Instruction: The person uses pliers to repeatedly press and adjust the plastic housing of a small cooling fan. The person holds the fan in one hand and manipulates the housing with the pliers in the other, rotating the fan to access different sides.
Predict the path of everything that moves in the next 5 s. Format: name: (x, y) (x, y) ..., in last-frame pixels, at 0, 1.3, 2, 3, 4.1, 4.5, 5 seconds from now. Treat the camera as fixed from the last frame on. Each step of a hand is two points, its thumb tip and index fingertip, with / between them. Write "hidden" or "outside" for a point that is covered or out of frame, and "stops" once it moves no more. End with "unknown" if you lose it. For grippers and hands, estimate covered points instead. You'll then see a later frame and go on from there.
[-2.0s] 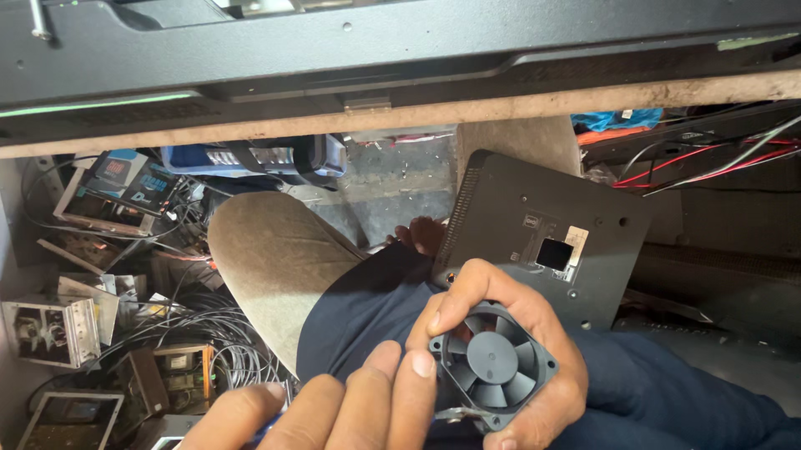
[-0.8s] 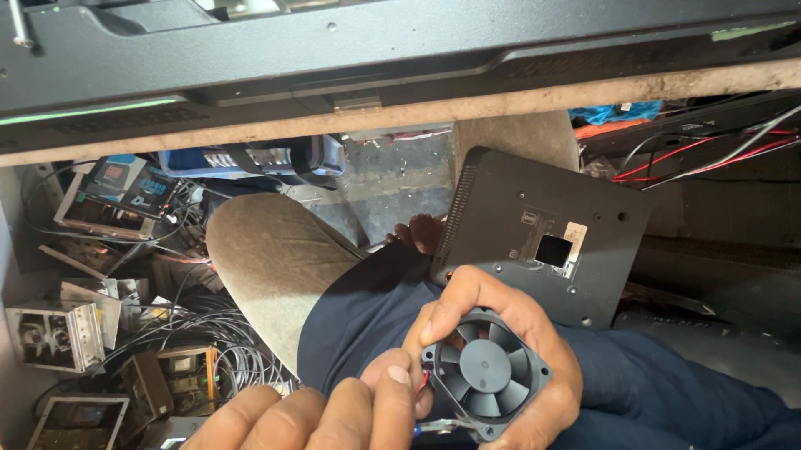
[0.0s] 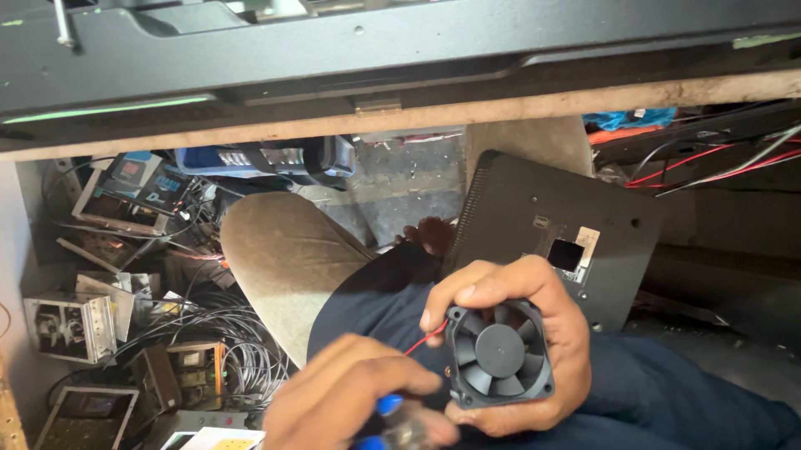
small black cooling fan with red wire: (499, 352) (501, 286) (499, 288) (488, 282) (474, 298) (477, 300) (480, 302)
blue-handled cutting pliers: (390, 427) (444, 346) (441, 339) (407, 332) (391, 335) (389, 333) (399, 326)
left hand: (450, 407)/(419, 373) (461, 371)/(424, 300) (467, 344)/(435, 312) (405, 356)/(375, 265) (369, 348)/(367, 271) (372, 357)/(367, 275) (371, 339)/(366, 279)
right hand: (464, 421)/(472, 297) (475, 326)/(515, 229) (467, 319)/(512, 236) (476, 329)/(478, 227) (457, 344)/(451, 251) (452, 346)/(461, 251) (451, 346)/(464, 252)

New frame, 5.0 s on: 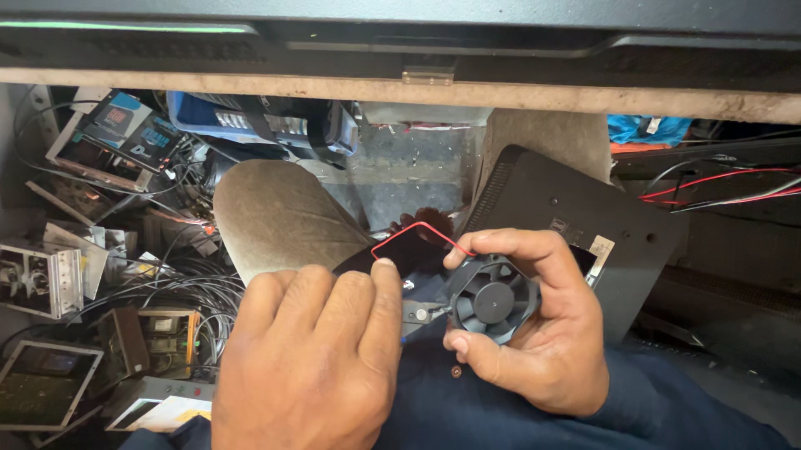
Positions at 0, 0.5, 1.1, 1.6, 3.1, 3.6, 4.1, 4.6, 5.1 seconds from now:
small black cooling fan with red wire: (492, 300) (481, 303) (476, 307) (480, 296) (509, 319) (509, 311) (507, 299) (513, 302) (493, 287)
blue-handled cutting pliers: (409, 316) (395, 337) (371, 325) (306, 286) (433, 352) (432, 341) (419, 336) (409, 313) (407, 319)
left hand: (378, 327)/(380, 264) (422, 364)/(403, 330) (398, 325)/(407, 285) (361, 296)/(362, 245) (435, 403)/(418, 294) (445, 372)/(418, 320) (432, 366)/(461, 348) (455, 301)/(441, 301) (420, 340)/(414, 274)
right hand: (456, 342)/(481, 247) (476, 346)/(449, 260) (468, 358)/(450, 264) (475, 355)/(446, 244) (496, 331)/(512, 297) (476, 315)/(513, 280) (485, 315)/(511, 272) (486, 323)/(506, 286) (486, 317)/(506, 262)

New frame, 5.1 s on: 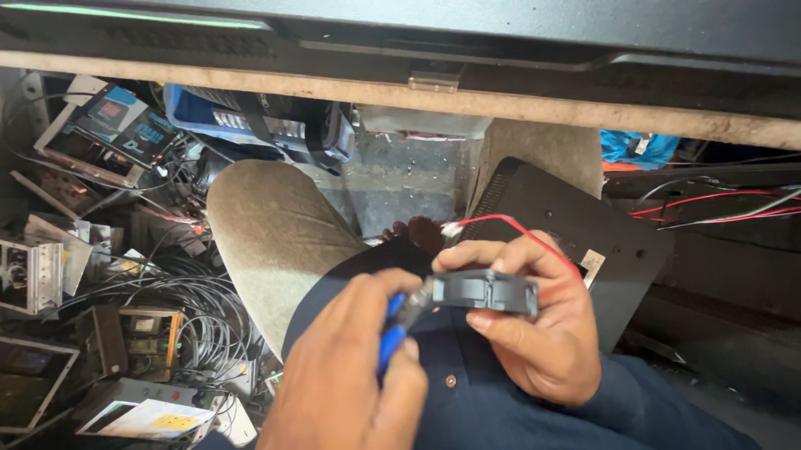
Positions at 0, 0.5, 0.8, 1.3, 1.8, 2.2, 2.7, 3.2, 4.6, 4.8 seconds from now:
small black cooling fan with red wire: (486, 294) (501, 312) (504, 316) (507, 309) (487, 293) (482, 316) (478, 320) (481, 313) (483, 318) (480, 324)
blue-handled cutting pliers: (399, 323) (436, 338) (451, 332) (457, 318) (382, 283) (359, 254) (408, 315) (420, 310) (425, 296) (433, 298)
left hand: (411, 345)/(408, 278) (449, 372)/(410, 262) (468, 367)/(419, 264) (481, 338)/(422, 290) (408, 305)/(393, 254) (401, 252)/(382, 224) (377, 313)/(384, 248) (396, 317)/(390, 242) (394, 304)/(407, 231) (397, 303)/(410, 240)
right hand: (478, 323)/(499, 270) (469, 326)/(475, 268) (469, 328)/(492, 268) (467, 328)/(496, 260) (477, 316)/(470, 260) (478, 328)/(459, 286) (470, 340)/(453, 283) (467, 338)/(454, 267) (476, 340)/(453, 278) (476, 340)/(444, 286)

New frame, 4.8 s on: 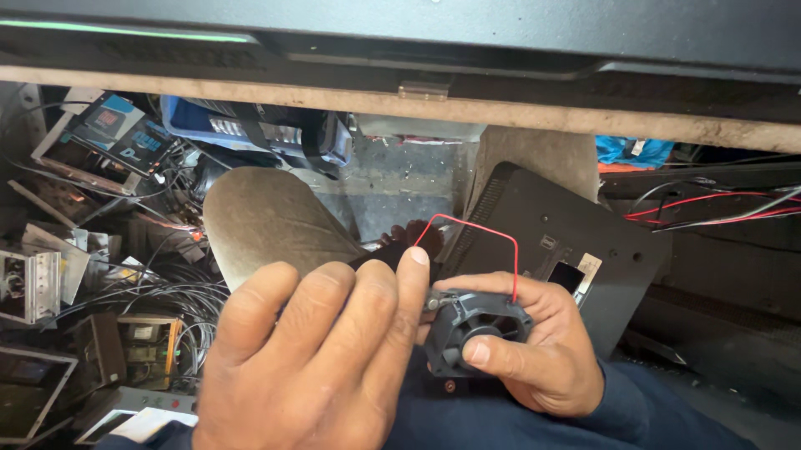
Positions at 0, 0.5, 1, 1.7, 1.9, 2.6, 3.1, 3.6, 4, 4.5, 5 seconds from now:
small black cooling fan with red wire: (477, 330) (480, 355) (480, 363) (486, 322) (486, 324) (486, 322) (497, 312) stops
blue-handled cutting pliers: (427, 306) (361, 289) (382, 348) (407, 351) (414, 343) (437, 333) (437, 329) (442, 328) stops
left hand: (391, 312)/(402, 249) (364, 333)/(371, 272) (367, 369)/(393, 283) (409, 394)/(388, 287) (416, 386)/(393, 286) (431, 361)/(406, 283) (434, 363)/(409, 275) (430, 366)/(413, 284) (439, 360)/(414, 273) (430, 364)/(410, 280) (435, 359)/(411, 275)
right hand: (472, 346)/(440, 292) (484, 370)/(452, 313) (490, 366)/(460, 326) (474, 361)/(453, 266) (456, 362)/(458, 263) (451, 348)/(456, 263) (462, 330)/(476, 253) stops

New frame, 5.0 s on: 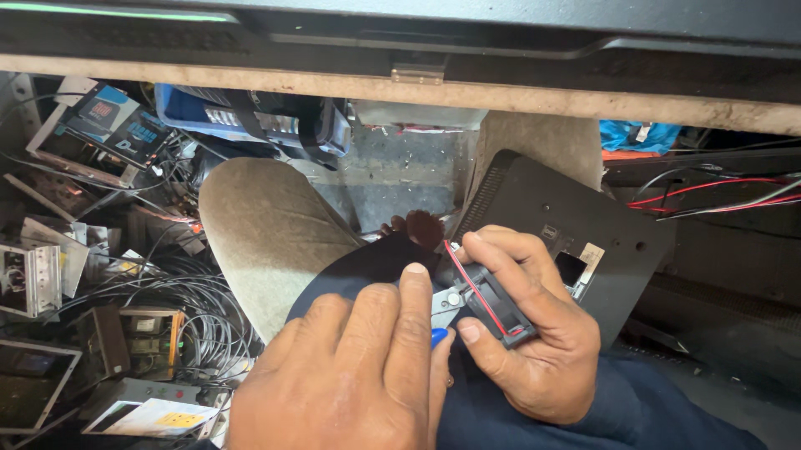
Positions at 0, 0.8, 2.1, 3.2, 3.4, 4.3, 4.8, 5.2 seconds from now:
small black cooling fan with red wire: (498, 306) (497, 304) (490, 346) (496, 357) (494, 363) (490, 363) (507, 352) (510, 346)
blue-handled cutting pliers: (441, 315) (439, 313) (432, 325) (403, 341) (417, 361) (420, 344) (422, 336) (389, 301)
left hand: (434, 352)/(408, 267) (437, 344)/(410, 265) (389, 343)/(395, 282) (365, 358)/(391, 282) (368, 359)/(393, 298) (404, 390)/(391, 344) (471, 352)/(442, 299) (402, 320)/(399, 277)
right hand: (458, 325)/(474, 245) (460, 321)/(470, 245) (484, 349)/(439, 313) (505, 337)/(462, 316) (500, 336)/(452, 333) (485, 349)/(450, 337) (517, 345)/(477, 325) (552, 308)/(467, 308)

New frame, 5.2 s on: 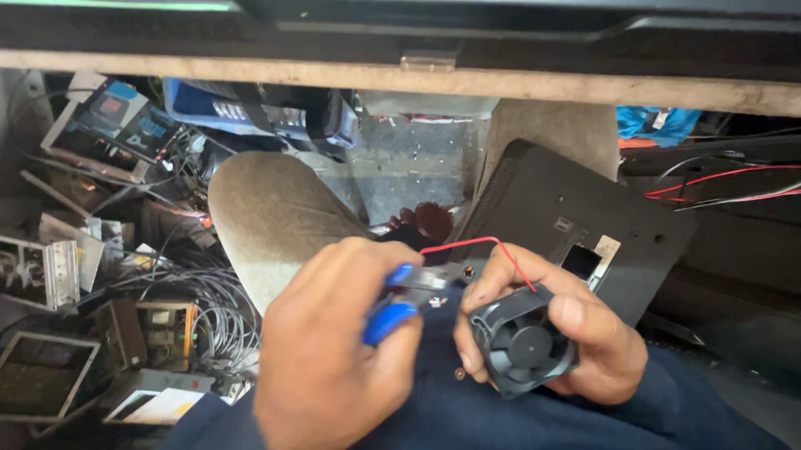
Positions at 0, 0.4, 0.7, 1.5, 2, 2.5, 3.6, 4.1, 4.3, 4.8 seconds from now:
small black cooling fan with red wire: (524, 341) (513, 345) (494, 316) (496, 320) (496, 304) (498, 290) (511, 304) (509, 306) (509, 307) (545, 308)
blue-handled cutting pliers: (400, 296) (431, 336) (413, 330) (374, 369) (383, 348) (427, 335) (457, 349) (468, 352) (462, 351) (426, 366)
left hand: (413, 315)/(411, 272) (461, 354)/(449, 309) (455, 321)/(432, 300) (392, 380)/(380, 317) (388, 363)/(393, 290) (459, 337)/(451, 302) (423, 318)/(442, 287) (438, 310)/(450, 301) (420, 315)/(439, 301) (456, 397)/(437, 310)
right hand: (568, 303)/(479, 302) (614, 268)/(465, 275) (496, 310)/(449, 280) (490, 328)/(471, 294) (481, 325)/(463, 295) (504, 298)/(480, 232) (563, 355)/(465, 266) (554, 356)/(459, 270) (529, 373)/(475, 259) (497, 355)/(544, 254)

